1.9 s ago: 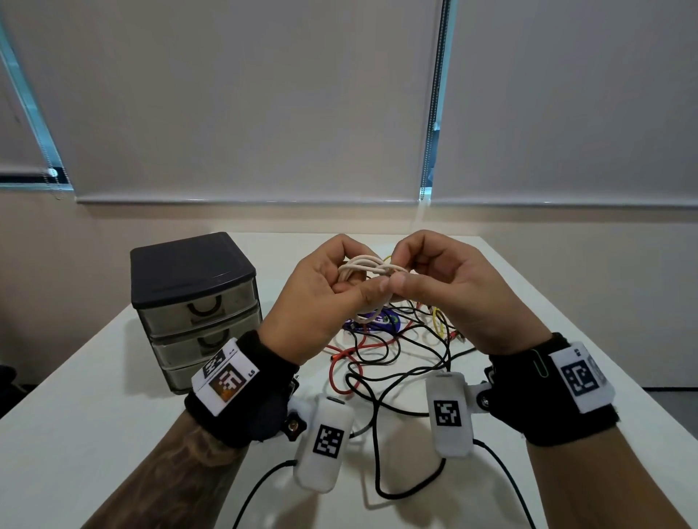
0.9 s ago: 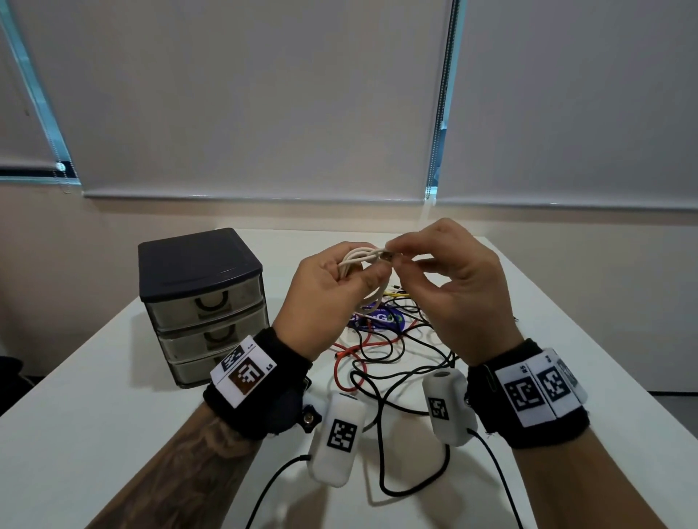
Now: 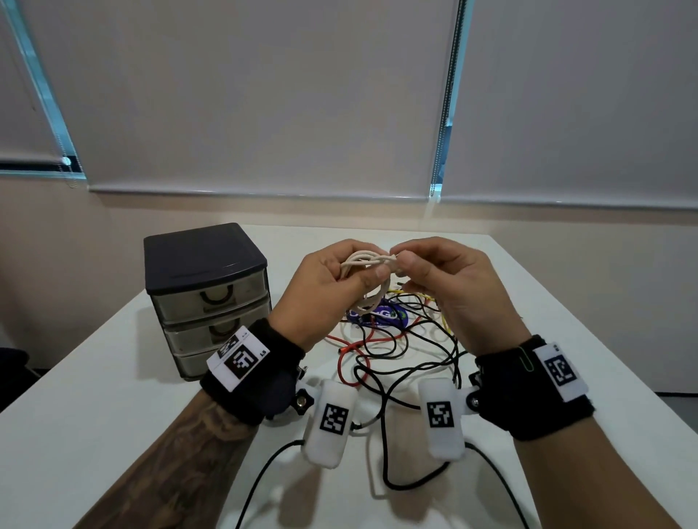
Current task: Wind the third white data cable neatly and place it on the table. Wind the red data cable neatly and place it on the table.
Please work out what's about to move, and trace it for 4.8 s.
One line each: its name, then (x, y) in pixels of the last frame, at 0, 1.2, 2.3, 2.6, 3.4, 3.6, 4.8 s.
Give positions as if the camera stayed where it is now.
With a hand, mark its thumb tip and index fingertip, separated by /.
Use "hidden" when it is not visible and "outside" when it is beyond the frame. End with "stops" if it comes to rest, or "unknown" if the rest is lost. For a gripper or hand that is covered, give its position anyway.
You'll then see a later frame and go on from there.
white data cable: (369, 267) (327, 352) (152, 441) (162, 463) (187, 445) stops
red data cable: (351, 351) (351, 351) (328, 342) (336, 345) (359, 234) (356, 202) (407, 133)
left hand: (385, 267)/(388, 260) (338, 303)/(338, 316) (162, 434)/(162, 433) (187, 436)/(191, 445) (356, 243)/(355, 267) (322, 152)/(336, 183) (370, 185)/(378, 207)
right hand: (405, 258)/(395, 252) (364, 277)/(361, 283) (349, 356)/(346, 356) (358, 360)/(348, 361) (374, 244)/(374, 239) (390, 309)/(388, 310) (410, 295)/(406, 298)

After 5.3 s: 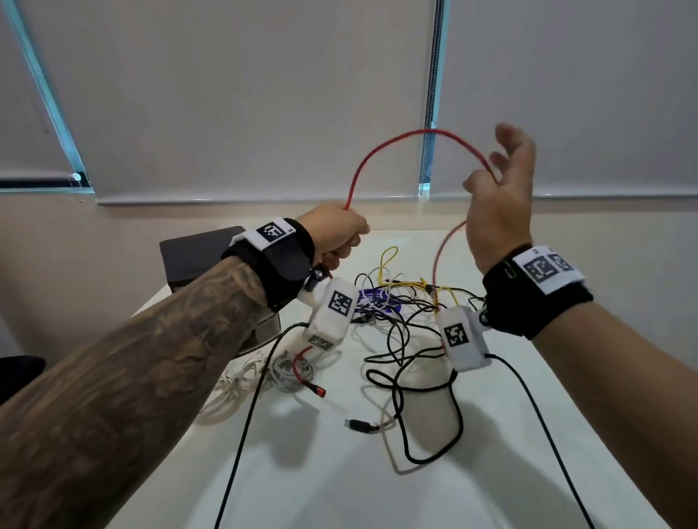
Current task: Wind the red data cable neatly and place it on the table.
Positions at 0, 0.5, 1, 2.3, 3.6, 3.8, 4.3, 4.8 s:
red data cable: (420, 132) (415, 192) (338, 310) (370, 266) (370, 275) (358, 250) (346, 255) (357, 239)
left hand: (365, 229)/(361, 226) (385, 258)/(386, 265) (375, 246)/(374, 256) (360, 275)/(376, 281) (370, 265)/(391, 276) (350, 234)/(368, 235) (344, 243)/(358, 246) (348, 230)/(368, 228)
right hand: (472, 175)/(495, 131) (458, 145)/(462, 172) (375, 238)/(383, 247) (377, 260)/(380, 257) (382, 241)/(383, 243) (382, 251)/(369, 249) (362, 271)/(362, 281) (388, 232)/(371, 231)

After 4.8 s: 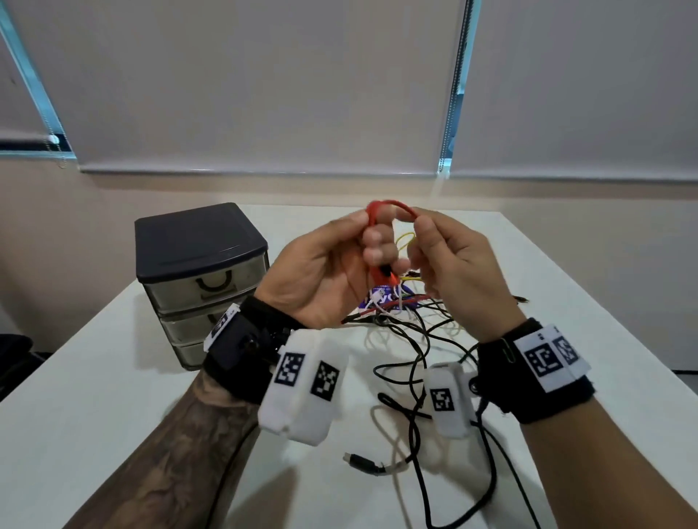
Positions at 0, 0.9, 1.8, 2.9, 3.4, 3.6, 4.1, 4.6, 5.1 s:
red data cable: (378, 229) (395, 265) (379, 242) (376, 257) (376, 244) (373, 240) (394, 263) (393, 265) (415, 297)
left hand: (368, 217)/(396, 216) (390, 246)/(404, 281) (350, 210)/(368, 237) (351, 218)/(352, 246) (344, 210)/(355, 237) (346, 211)/(358, 243) (411, 269)/(404, 244) (395, 240)/(404, 257) (422, 286)/(419, 301)
right hand: (418, 220)/(395, 217) (408, 240)/(402, 246) (397, 245)/(393, 266) (427, 228)/(415, 212) (401, 241)/(392, 221) (350, 275)/(384, 215) (419, 218)/(413, 238) (408, 218)/(402, 218) (490, 181)/(471, 190)

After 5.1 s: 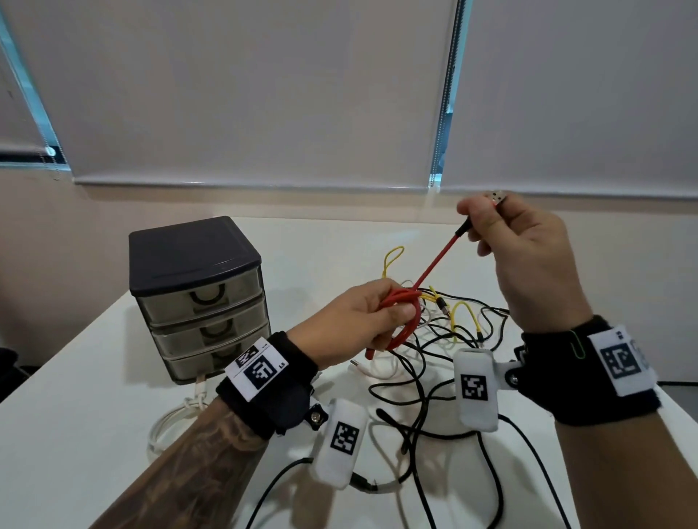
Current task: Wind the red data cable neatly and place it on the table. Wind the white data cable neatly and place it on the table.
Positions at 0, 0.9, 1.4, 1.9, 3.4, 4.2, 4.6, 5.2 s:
red data cable: (404, 311) (373, 279) (367, 284) (360, 283) (359, 282) (346, 270) (330, 370) (336, 423)
left hand: (411, 301)/(408, 315) (363, 255)/(372, 268) (359, 257)/(366, 276) (359, 249)/(367, 272) (357, 254)/(358, 276) (336, 240)/(341, 253) (329, 334)/(337, 334) (350, 392)/(351, 383)
right hand: (474, 200)/(456, 208) (397, 260)/(385, 258) (395, 256)/(375, 269) (387, 254)/(360, 276) (361, 289)/(359, 294) (362, 299)/(349, 263) (388, 431)/(395, 410) (378, 367)/(388, 363)

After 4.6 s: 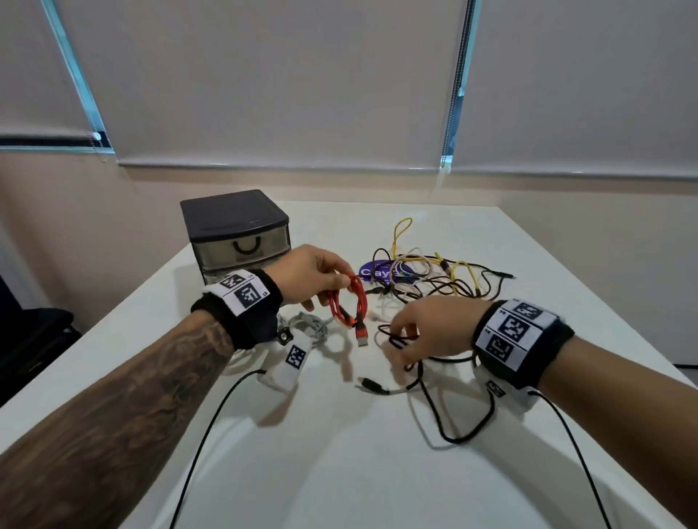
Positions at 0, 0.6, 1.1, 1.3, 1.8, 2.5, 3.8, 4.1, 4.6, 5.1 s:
red data cable: (348, 302) (352, 348) stops
thin pinkish-white data cable: (406, 278) (392, 302) (389, 204) (385, 184) (386, 202) (360, 124) (359, 191) (372, 193) (382, 176) (361, 178)
thin black cable: (420, 284) (420, 284) (420, 284) (420, 284) (420, 284) (416, 223) (400, 257) stops
left hand: (346, 279)/(353, 280) (363, 330)/(364, 324) (375, 201)/(376, 212) (340, 176)/(346, 184) (371, 193)/(370, 193) (305, 80)/(306, 91) (344, 160)/(356, 155) (370, 187)/(381, 190) (375, 174)/(390, 175) (351, 168)/(365, 162)
right hand: (394, 355)/(400, 342) (387, 314)/(395, 312) (402, 227)/(408, 229) (418, 217)/(418, 225) (404, 209)/(398, 210) (469, 237)/(469, 248) (368, 218)/(364, 224) (388, 204)/(390, 215) (410, 190)/(401, 197) (379, 224)/(386, 239)

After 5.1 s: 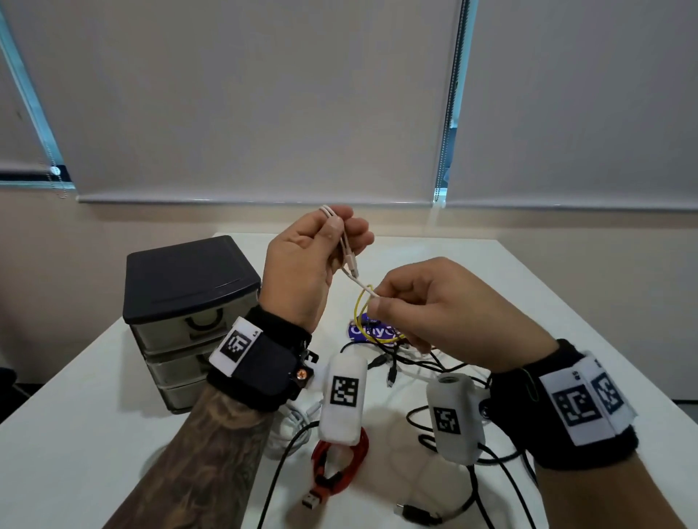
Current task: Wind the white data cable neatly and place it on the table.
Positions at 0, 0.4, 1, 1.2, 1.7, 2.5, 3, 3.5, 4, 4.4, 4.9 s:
thin pinkish-white data cable: (347, 251) (387, 266) (308, 248) (268, 247) (388, 271) (351, 268) (369, 267) (356, 263) (363, 265) (331, 253) (339, 258)
left hand: (335, 223)/(352, 216) (382, 261)/(398, 284) (254, 189)/(266, 180) (223, 209)/(238, 198) (376, 266)/(389, 293) (346, 245)/(360, 254) (362, 229)/(354, 267) (338, 219)/(342, 251) (351, 224)/(344, 250) (309, 214)/(297, 245) (322, 218)/(310, 241)
right hand: (371, 300)/(381, 320) (404, 249)/(400, 246) (373, 318)/(368, 323) (371, 320)/(369, 330) (443, 225)/(432, 232) (382, 278)/(380, 292) (401, 258)/(388, 263) (375, 269)/(371, 297) (381, 258)/(375, 290) (390, 275)/(378, 274) (386, 303)/(387, 301)

